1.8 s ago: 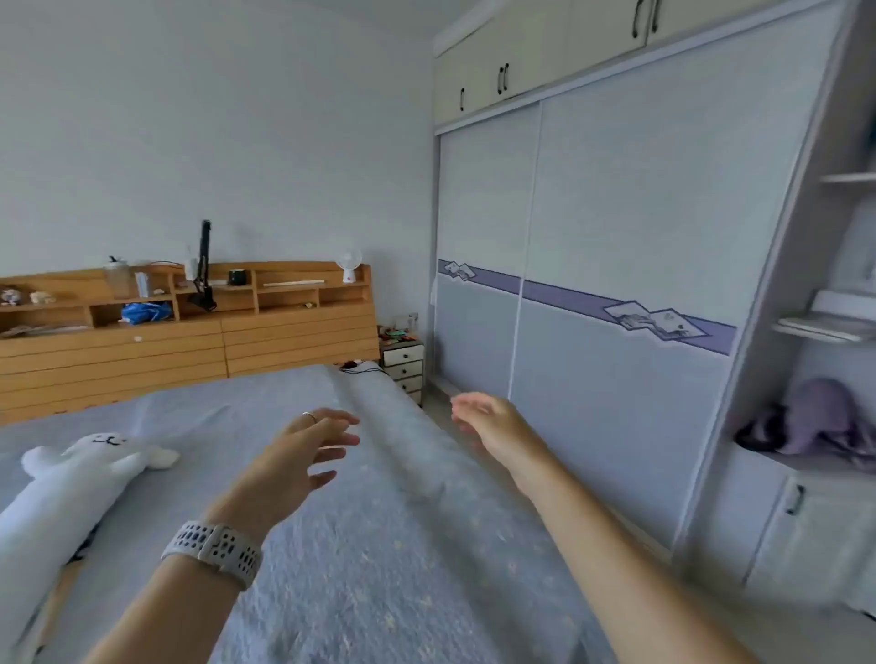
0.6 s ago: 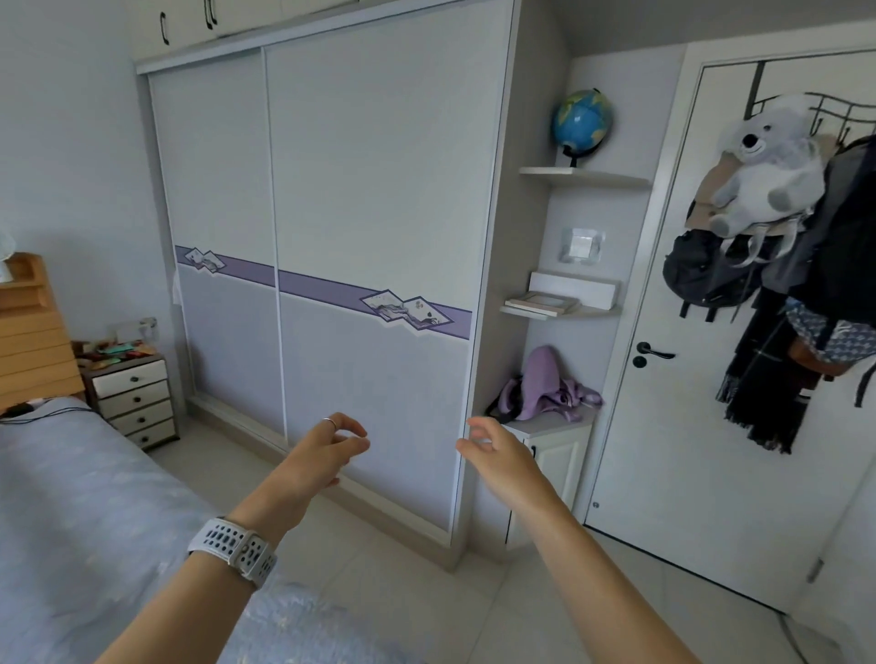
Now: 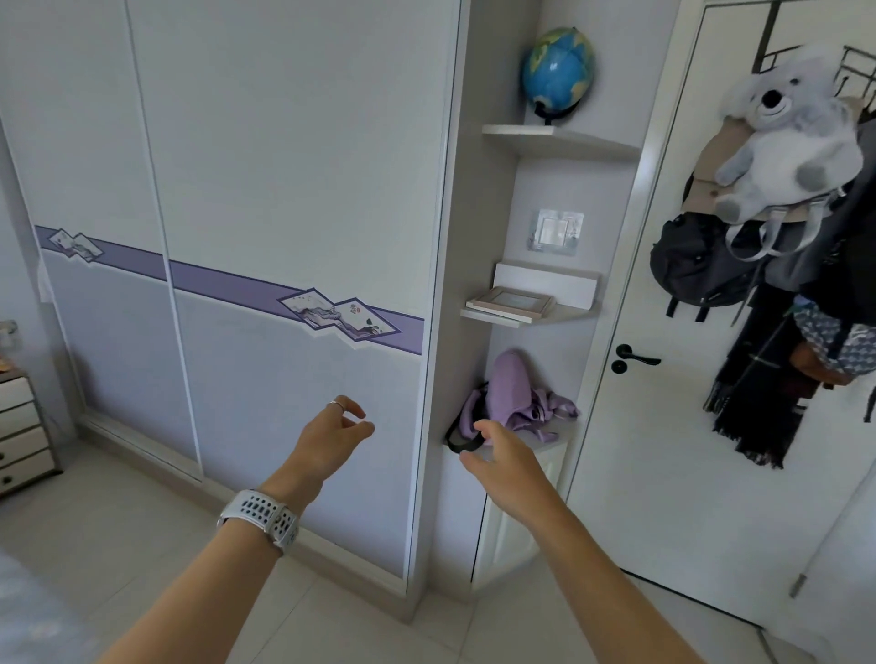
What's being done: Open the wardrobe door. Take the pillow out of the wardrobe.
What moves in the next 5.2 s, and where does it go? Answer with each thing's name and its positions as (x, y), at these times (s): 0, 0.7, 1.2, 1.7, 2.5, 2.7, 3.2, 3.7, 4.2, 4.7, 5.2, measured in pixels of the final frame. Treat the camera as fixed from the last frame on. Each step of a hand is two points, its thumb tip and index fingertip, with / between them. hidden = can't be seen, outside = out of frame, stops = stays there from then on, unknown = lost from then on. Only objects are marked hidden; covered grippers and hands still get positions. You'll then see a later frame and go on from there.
white sliding wardrobe door with purple stripe: (298, 267) (298, 267) (329, 241) (352, 240) (282, 218) (264, 212) (240, 209) (227, 205) (279, 242) stops
left hand: (369, 422)/(365, 419) (413, 307)/(407, 277) (434, 272)/(437, 254) (428, 270)/(429, 248) (338, 256)/(340, 234) (320, 253)/(321, 231) (294, 248)/(294, 227) (284, 247)/(285, 225) (315, 273)/(314, 255) (362, 319)/(358, 334) (371, 325)/(361, 335)
right hand: (465, 453)/(473, 424) (438, 326)/(441, 291) (429, 309)/(436, 281) (418, 303)/(428, 283) (334, 274)/(340, 263) (316, 270)/(320, 255) (291, 266)/(292, 246) (281, 269)/(283, 246) (326, 290)/(338, 265) (403, 327)/(398, 334) (408, 343)/(438, 363)

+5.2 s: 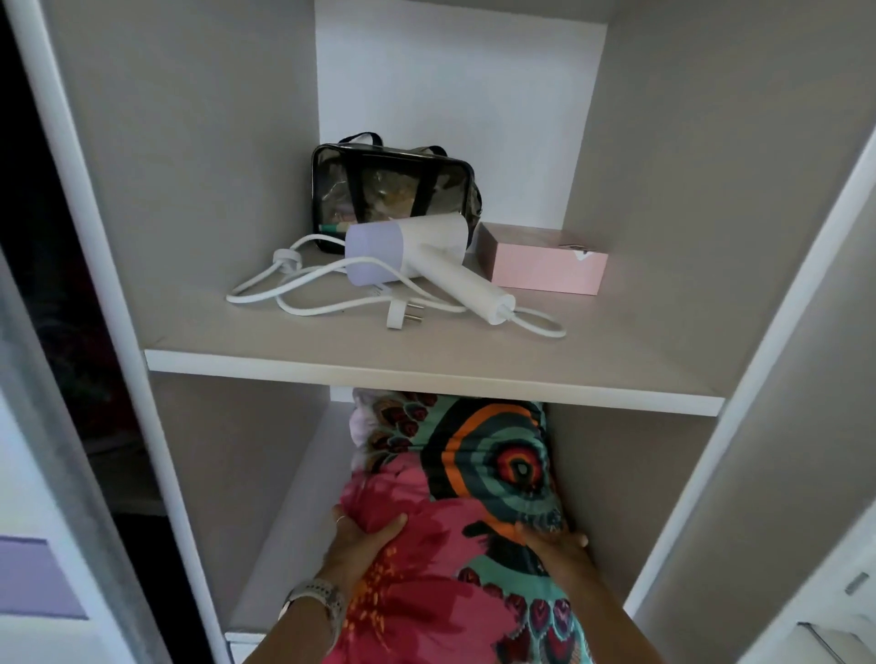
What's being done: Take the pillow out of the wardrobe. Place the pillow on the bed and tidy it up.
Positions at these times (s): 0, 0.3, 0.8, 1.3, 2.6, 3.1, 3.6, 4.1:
colorful floral pillow: (452, 534) (448, 533) (459, 476) (456, 464) hidden hidden hidden hidden
left hand: (410, 512)/(349, 502) (402, 513)/(368, 470) (345, 401)/(351, 399) (87, 406)/(182, 384) unknown
right hand: (503, 524)/(551, 529) (508, 535)/(528, 514) (570, 451)/(548, 441) (758, 603)/(656, 383) unknown

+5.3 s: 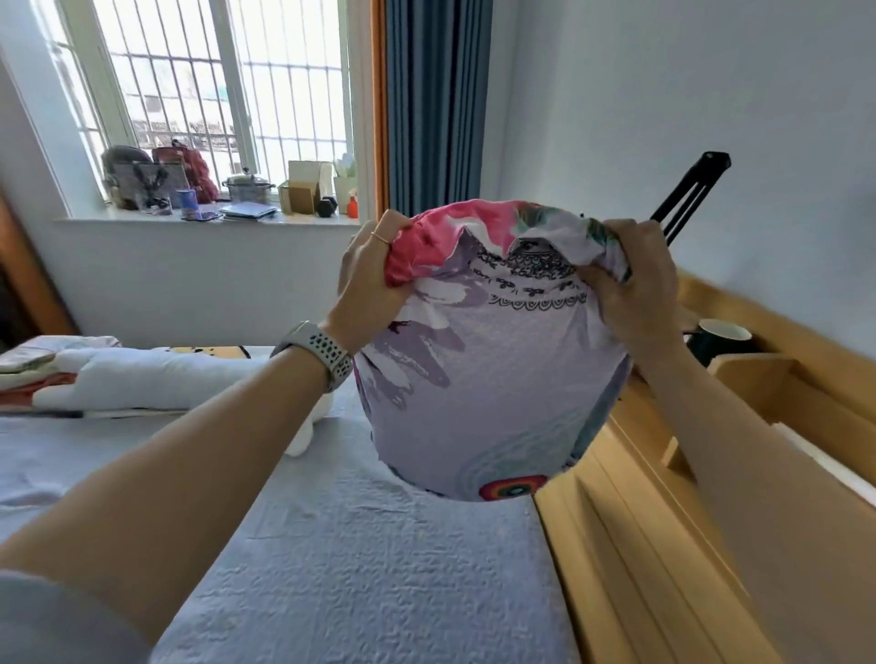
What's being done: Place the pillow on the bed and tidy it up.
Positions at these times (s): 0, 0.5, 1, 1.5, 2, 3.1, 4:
colorful floral pillow: (486, 356) (476, 545) (476, 566) (479, 531) (463, 520) (465, 516) (467, 525)
left hand: (424, 274)/(410, 235) (440, 622)/(450, 610) (398, 585)/(381, 616) (430, 510)/(430, 503) (472, 521)/(454, 486) (442, 450)/(428, 430) (463, 491)/(462, 470)
right hand: (581, 258)/(598, 236) (564, 620)/(563, 638) (547, 594)/(569, 597) (531, 519)/(545, 501) (481, 518)/(491, 492) (487, 475)/(502, 457) (473, 488)/(478, 467)

